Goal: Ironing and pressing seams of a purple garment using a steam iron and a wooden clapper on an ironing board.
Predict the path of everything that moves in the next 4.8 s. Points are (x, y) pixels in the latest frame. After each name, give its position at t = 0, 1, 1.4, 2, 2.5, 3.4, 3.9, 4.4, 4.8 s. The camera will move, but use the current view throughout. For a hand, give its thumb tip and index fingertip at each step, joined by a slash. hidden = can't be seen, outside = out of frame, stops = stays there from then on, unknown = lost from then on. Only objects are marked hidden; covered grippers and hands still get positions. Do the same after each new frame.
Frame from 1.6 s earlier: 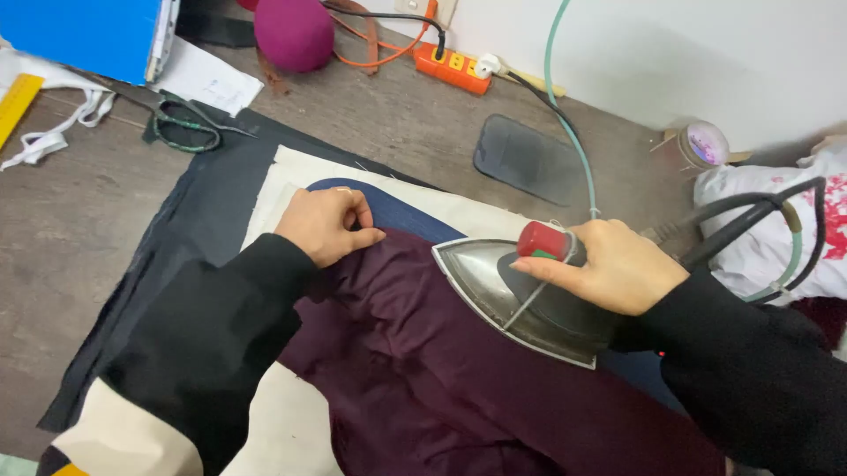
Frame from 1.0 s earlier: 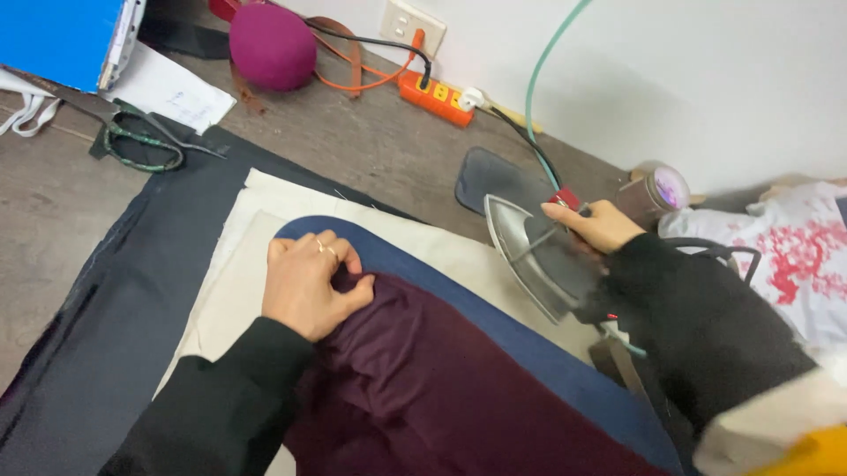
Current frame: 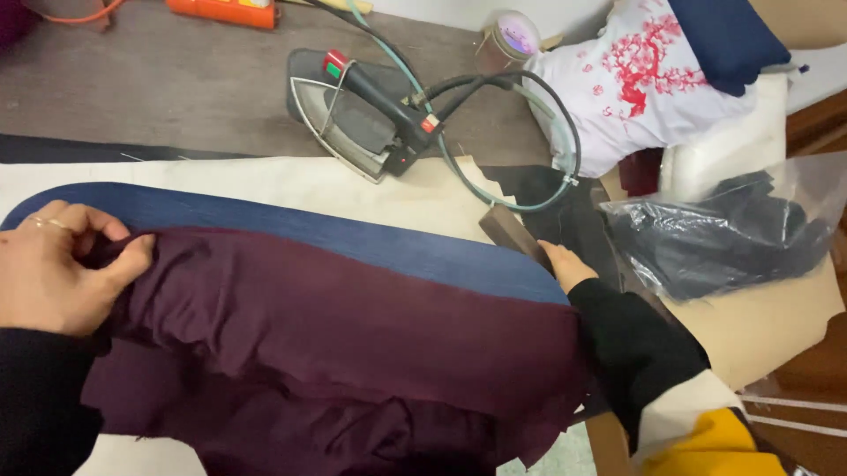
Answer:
purple garment: (337, 350) (334, 369) (347, 362) (372, 393) (321, 428) (313, 458) (318, 388) (292, 392) (315, 408)
wooden clapper: (543, 264) (419, 281) (584, 259) (533, 255) stops
left hand: (147, 241)/(122, 244) (146, 239)/(124, 241) (146, 239)/(122, 243) (214, 302)/(204, 304) (198, 377)/(209, 346) (161, 317)/(166, 313) (281, 240)/(260, 241) (250, 261)/(240, 254) (318, 331)/(329, 269)
right hand: (568, 276)/(540, 242) (420, 316)/(418, 253) (565, 272)/(579, 238) (535, 230)/(531, 200) (355, 328)/(357, 323) (449, 375)/(447, 387) (409, 350)/(389, 311) (326, 319)/(327, 303) (369, 317)/(359, 304)

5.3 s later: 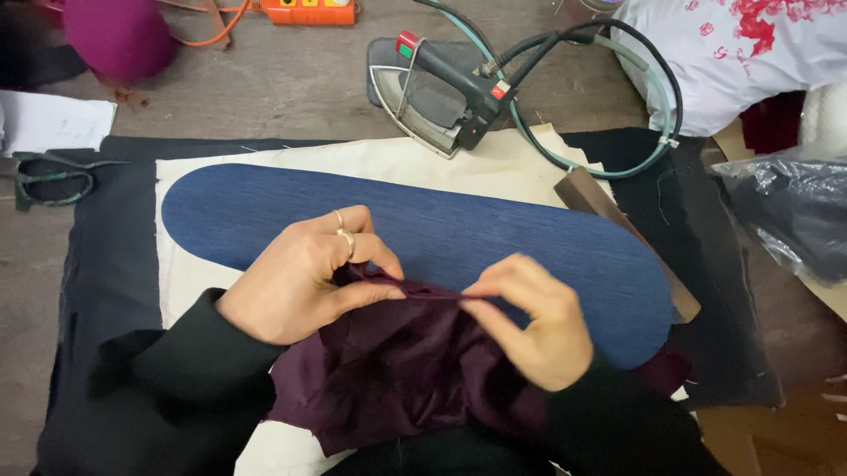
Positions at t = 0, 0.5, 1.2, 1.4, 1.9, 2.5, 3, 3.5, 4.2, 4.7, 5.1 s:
steam iron: (434, 98) (434, 98) (434, 98) (434, 98) (429, 96) (462, 85) (590, 301) (571, 318) (513, 265) (498, 252) (504, 251)
purple garment: (404, 364) (435, 336) (418, 338) (413, 336) (425, 296) (428, 334) (426, 356) (424, 363) (400, 347) (388, 346) (387, 341)
left hand: (401, 299)/(401, 283) (399, 244)/(387, 237) (412, 226)/(378, 222) (401, 226)/(365, 222) (404, 237)/(368, 232) (404, 237)/(377, 231) (410, 215)/(421, 224) (440, 261)/(419, 258) (369, 239)/(365, 222) (356, 229)/(324, 239) (365, 207)/(338, 213)
right hand: (466, 303)/(465, 296) (516, 287)/(508, 272) (492, 301)/(443, 257) (489, 304)/(441, 260) (448, 98)/(457, 63) (450, 36)/(491, 63) (627, 315)/(611, 291) (590, 337)/(596, 297) (515, 267)/(556, 246) (506, 251)/(522, 228) (517, 251)/(537, 233)

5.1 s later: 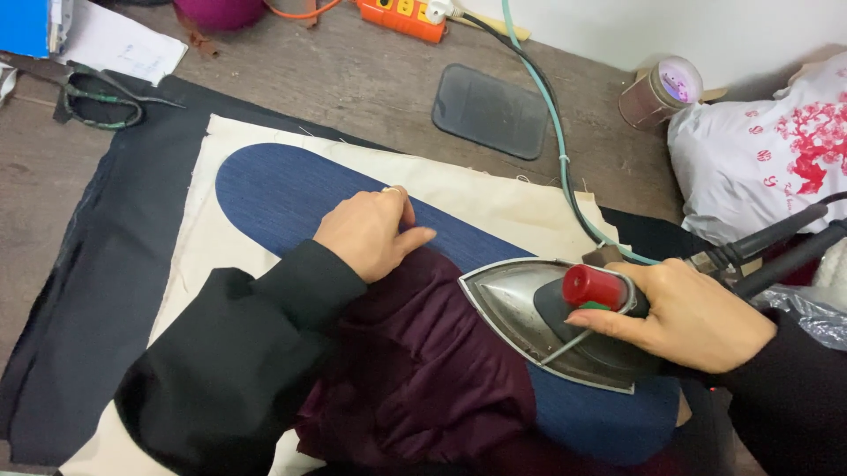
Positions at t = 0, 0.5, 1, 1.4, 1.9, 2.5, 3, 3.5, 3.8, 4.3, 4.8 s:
steam iron: (562, 320) (562, 318) (564, 322) (559, 313) (537, 284) (546, 279) (519, 252) (471, 224) (490, 235) (527, 162) (484, 120)
purple garment: (417, 370) (420, 368) (419, 368) (419, 368) (418, 372) (422, 375) (426, 367) (423, 362) (425, 355) (411, 301) (396, 288)
wooden clapper: (606, 258) (606, 258) (606, 258) (606, 258) (606, 258) (606, 258) (606, 258) (606, 258) (606, 258) (606, 258) (622, 287)
left hand: (432, 233)/(401, 229) (431, 248)/(422, 242) (410, 261)/(415, 253) (415, 246)/(416, 249) (416, 236)/(408, 234) (397, 255)/(412, 238) (380, 251)/(398, 246) (359, 267)/(347, 262) (359, 268)/(344, 265) (361, 279)/(340, 278) (351, 275)/(332, 280)
right hand: (574, 324)/(594, 310) (574, 321)/(597, 309) (577, 323)/(585, 303) (568, 316)/(593, 294) (546, 285)/(572, 268) (555, 282)/(576, 261) (525, 260)/(532, 224) (463, 230)/(490, 201) (481, 239)/(509, 207) (506, 123)/(552, 135) (493, 89)/(509, 88)

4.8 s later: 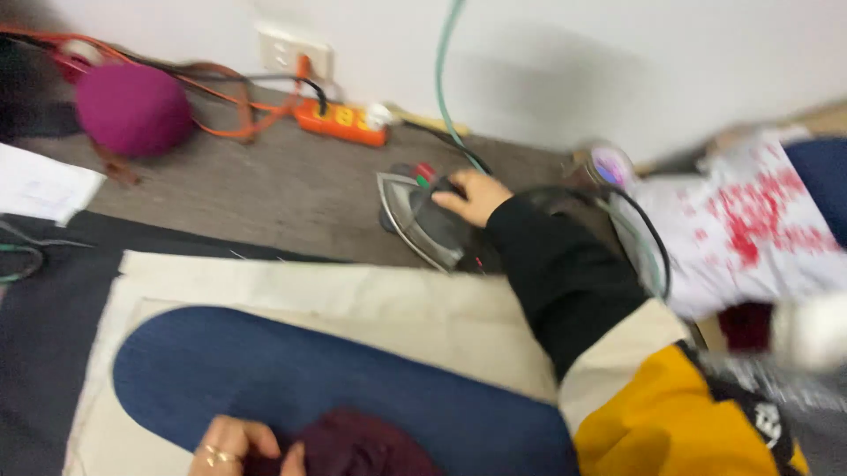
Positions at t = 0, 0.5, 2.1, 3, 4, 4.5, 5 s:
purple garment: (351, 447) outside (358, 453) outside outside outside outside
wooden clapper: (595, 403) (603, 394) (690, 429) (700, 473) stops
left hand: (296, 439)/(272, 455) (293, 433)/(271, 440) (274, 413)/(255, 427) outside outside/(231, 443) unknown
right hand: (438, 195)/(455, 189) (601, 421)/(609, 375) (673, 443)/(701, 416) outside outside outside outside

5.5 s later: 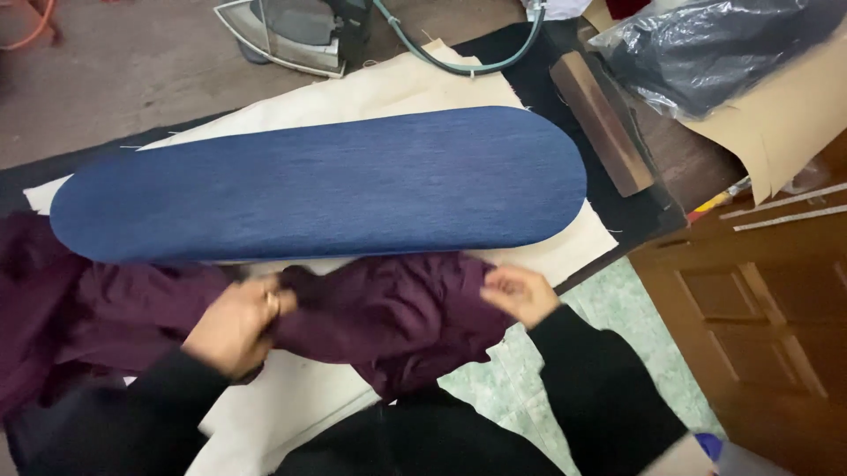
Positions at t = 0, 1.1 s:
purple garment: (251, 315) (266, 330)
left hand: (274, 339)/(284, 313) (501, 316)/(514, 305)
right hand: (484, 293)/(485, 280) (548, 330)/(550, 330)

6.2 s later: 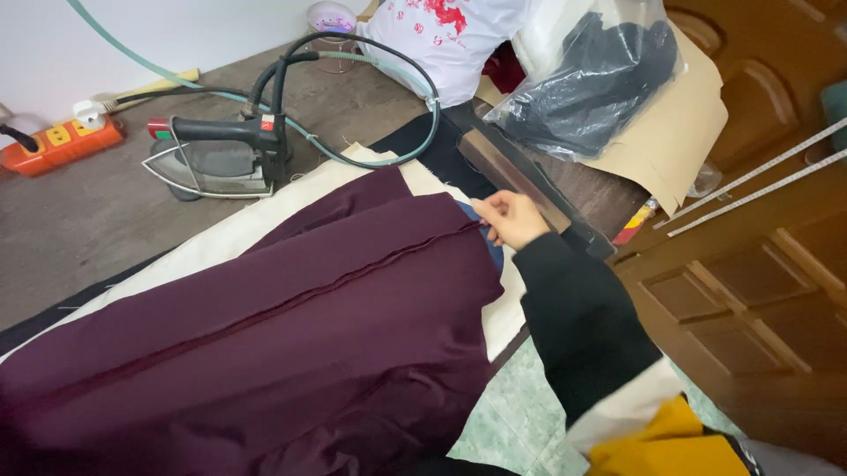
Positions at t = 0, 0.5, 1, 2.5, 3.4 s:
purple garment: (271, 337) (257, 358) (231, 365) (248, 355) (222, 380)
right hand: (473, 204)/(482, 211) (459, 213)/(473, 219) (368, 323)/(352, 283) (417, 296)/(413, 254) (410, 302)/(399, 262)

